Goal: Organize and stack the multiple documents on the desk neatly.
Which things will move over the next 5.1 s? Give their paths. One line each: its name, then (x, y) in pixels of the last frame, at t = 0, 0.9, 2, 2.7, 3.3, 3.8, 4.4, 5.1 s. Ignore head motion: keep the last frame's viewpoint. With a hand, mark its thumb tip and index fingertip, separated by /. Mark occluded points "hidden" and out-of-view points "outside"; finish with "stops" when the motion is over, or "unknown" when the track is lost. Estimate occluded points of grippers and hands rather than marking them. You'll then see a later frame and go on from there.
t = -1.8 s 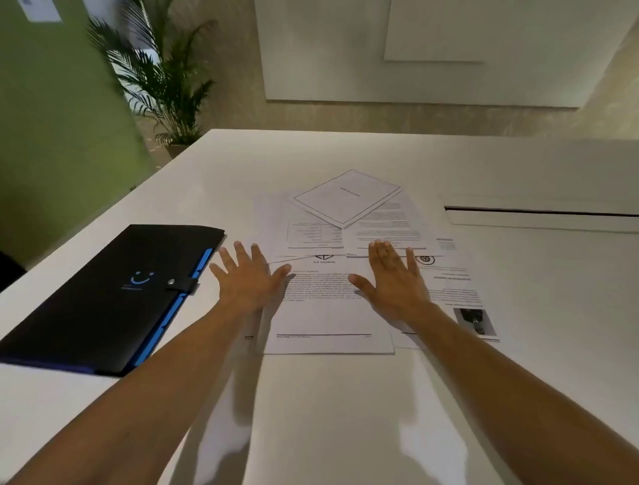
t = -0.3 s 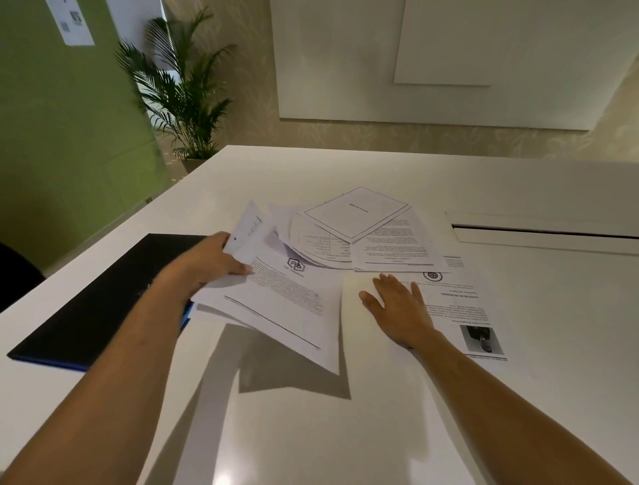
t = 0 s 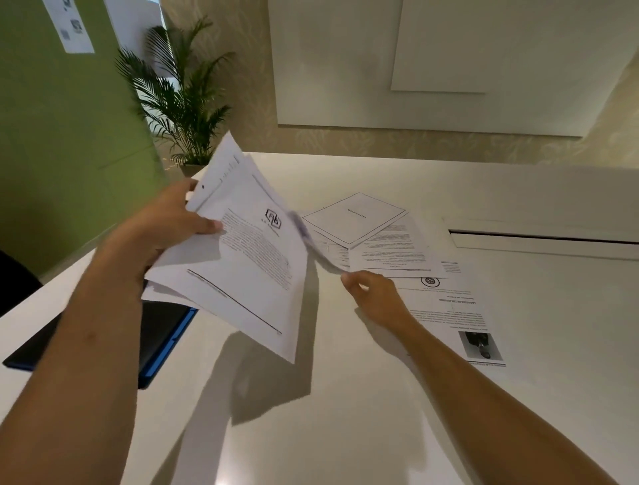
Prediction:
white document with hexagonal AB logo: (245, 248) (331, 207) (331, 293) (331, 307) (330, 306) (292, 320) hidden hidden
white document with portrait photo and round seal: (446, 309) (446, 309) (444, 312) (443, 310) (450, 224) (349, 291) (331, 282) (379, 246)
white document with printed table: (324, 245) (324, 245) (324, 245) (324, 245) (324, 245) (324, 245) (324, 245) (296, 226)
left hand: (221, 226)/(208, 191) (282, 223)/(279, 191) (304, 266)/(305, 259) (303, 281)/(294, 276) (302, 284)/(298, 283) (289, 256)/(286, 276) (303, 277)/(308, 258) (303, 240)/(268, 236)
right hand: (343, 275)/(346, 282) (365, 220)/(374, 197) (453, 300)/(496, 301) (451, 314)/(478, 310) (458, 222)/(471, 190) (378, 300)/(390, 281) (366, 281)/(370, 275) (405, 252)/(408, 241)

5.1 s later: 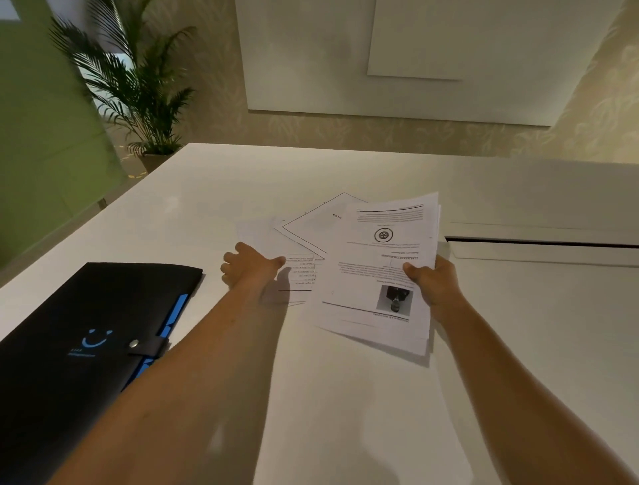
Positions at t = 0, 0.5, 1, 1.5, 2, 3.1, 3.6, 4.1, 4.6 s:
white document with portrait photo and round seal: (375, 266) (372, 269) (364, 287) (365, 292) (365, 292) hidden hidden hidden hidden
white document with printed table: (280, 258) (291, 257) (299, 273) (294, 285) (248, 232) (367, 318) (385, 265) (377, 244) (376, 239)
white title page with black border: (324, 222) (324, 222) (316, 233) (309, 240) (263, 256) stops
left hand: (285, 258)/(243, 254) (293, 265)/(256, 243) (288, 249)/(255, 252) (294, 274)/(258, 251) (226, 206)/(214, 178) (334, 300)/(331, 277) (339, 229)/(319, 212) (336, 218)/(319, 197) (334, 233)/(325, 206)
right hand: (405, 270)/(407, 256) (399, 266)/(402, 254) (392, 282)/(394, 268) (393, 290)/(396, 276) (393, 290)/(396, 275) (401, 295)/(395, 292) (428, 239)/(428, 220) (424, 241)/(443, 212) (409, 263)/(416, 238)

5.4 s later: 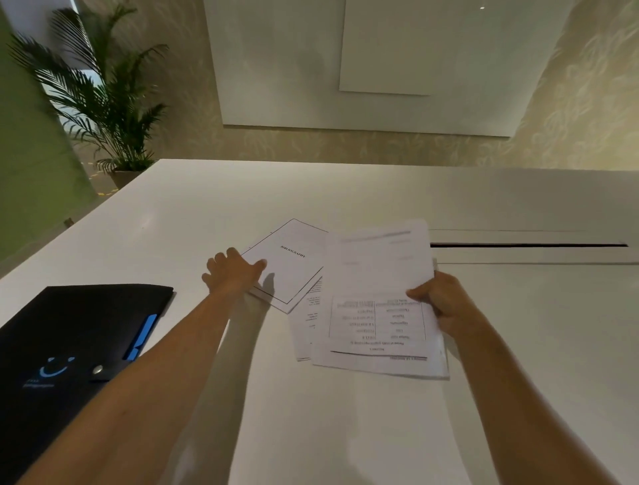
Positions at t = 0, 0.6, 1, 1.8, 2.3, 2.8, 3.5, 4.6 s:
white document with printed table: (379, 298) (376, 307) (376, 307) (371, 309) (357, 297) (340, 300) (338, 301) (336, 249)
white title page with black border: (287, 262) (302, 266) (312, 274) (317, 281) (298, 278) (293, 263) (291, 217) hidden
white document with dense text: (310, 320) (310, 320) (310, 320) (299, 340) hidden hidden hidden hidden
left hand: (264, 261)/(236, 261) (281, 282)/(246, 278) (304, 301)/(262, 283) (309, 300)/(280, 302) (291, 311)/(280, 312) (297, 278)/(272, 280) (303, 288)/(289, 271) (292, 219)/(268, 195)
right hand: (408, 301)/(405, 283) (411, 313)/(409, 302) (411, 313)/(410, 302) (407, 317)/(406, 307) (389, 296)/(389, 287) (373, 298)/(385, 284) (377, 291)/(383, 281) (381, 248)/(403, 212)

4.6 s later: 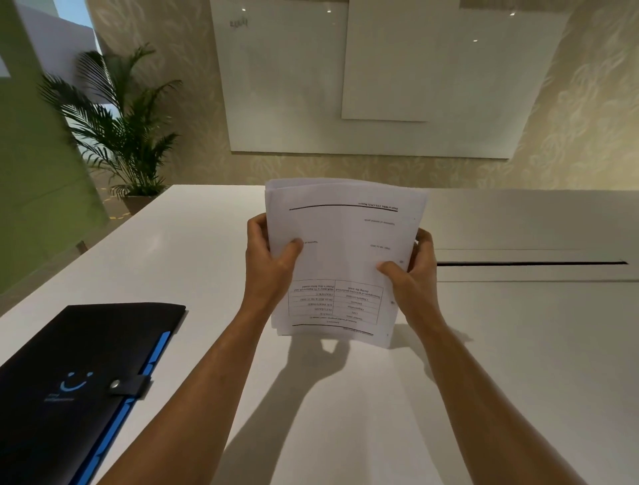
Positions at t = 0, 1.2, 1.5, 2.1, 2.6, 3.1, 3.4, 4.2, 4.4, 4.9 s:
white document with printed table: (339, 268) (336, 265) (335, 262) (335, 260) (318, 238) (337, 258) (336, 286) (330, 280) stops
left hand: (299, 240)/(277, 219) (292, 246)/(284, 226) (288, 252)/(290, 248) (289, 273)/(290, 270) (279, 262)/(280, 260) (297, 281)/(281, 274) (282, 253)/(255, 230) (280, 260)/(243, 220) (280, 261)/(269, 231) (274, 260)/(237, 230)
right hand: (381, 266)/(401, 233) (380, 257)/(392, 229) (372, 268)/(378, 248) (369, 287)/(378, 270) (376, 291)/(393, 282) (385, 286)/(388, 271) (396, 284)/(390, 273) (391, 275)/(421, 227) (395, 273)/(402, 236) (396, 270)/(425, 236)

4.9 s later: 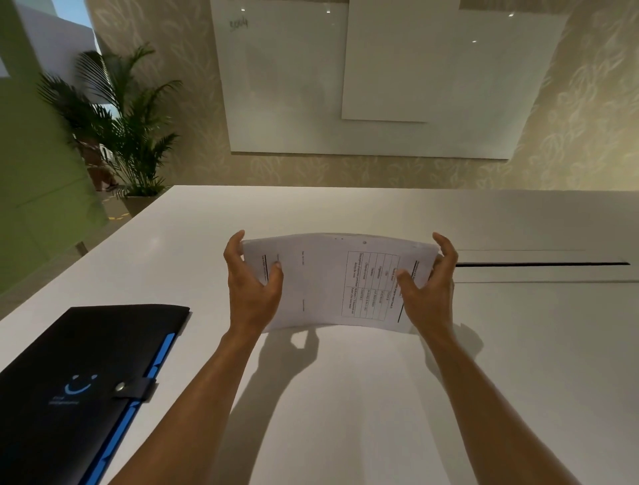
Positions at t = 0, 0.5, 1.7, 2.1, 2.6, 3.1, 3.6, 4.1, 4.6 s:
white document with printed table: (336, 282) (336, 279) (358, 289) (349, 308) (372, 306) (368, 304) (360, 354) (357, 372) (353, 373)
left hand: (280, 261)/(243, 232) (271, 297)/(263, 282) (322, 352)/(310, 323) (298, 289)/(291, 271) (324, 292)/(310, 275) (315, 307)/(308, 291) (311, 347)/(305, 326) (320, 358)/(309, 318) (306, 349)/(307, 337)
right hand: (403, 271)/(431, 237) (395, 310)/(399, 290) (372, 318)/(387, 294) (385, 329)/(387, 292) (413, 314)/(433, 285) (411, 321)/(419, 302) (404, 345)/(398, 327) (396, 370)/(396, 351) (396, 360)/(405, 357)

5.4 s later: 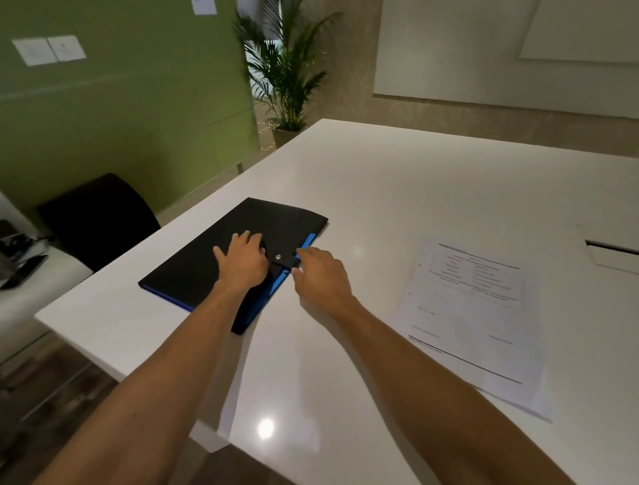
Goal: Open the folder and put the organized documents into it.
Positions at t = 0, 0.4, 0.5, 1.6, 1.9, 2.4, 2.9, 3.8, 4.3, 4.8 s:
black and blue smiley folder: (238, 255) (254, 257) (271, 257) (313, 257) (314, 256) (340, 244) (349, 244) (342, 259) stops
left hand: (260, 246)/(257, 231) (279, 254)/(271, 244) (298, 254)/(291, 245) (374, 266)/(347, 244) (371, 266)/(367, 250) (373, 218)/(356, 214) (361, 223)/(352, 198) (414, 284)/(382, 267) stops
right hand: (294, 267)/(300, 252) (305, 262)/(316, 266) (317, 258)/(331, 262) (377, 251)/(384, 235) (390, 252)/(392, 246) (411, 241)/(408, 235) (418, 238)/(417, 232) (534, 298)/(557, 314) (534, 309)/(532, 320) (514, 313)/(514, 299)

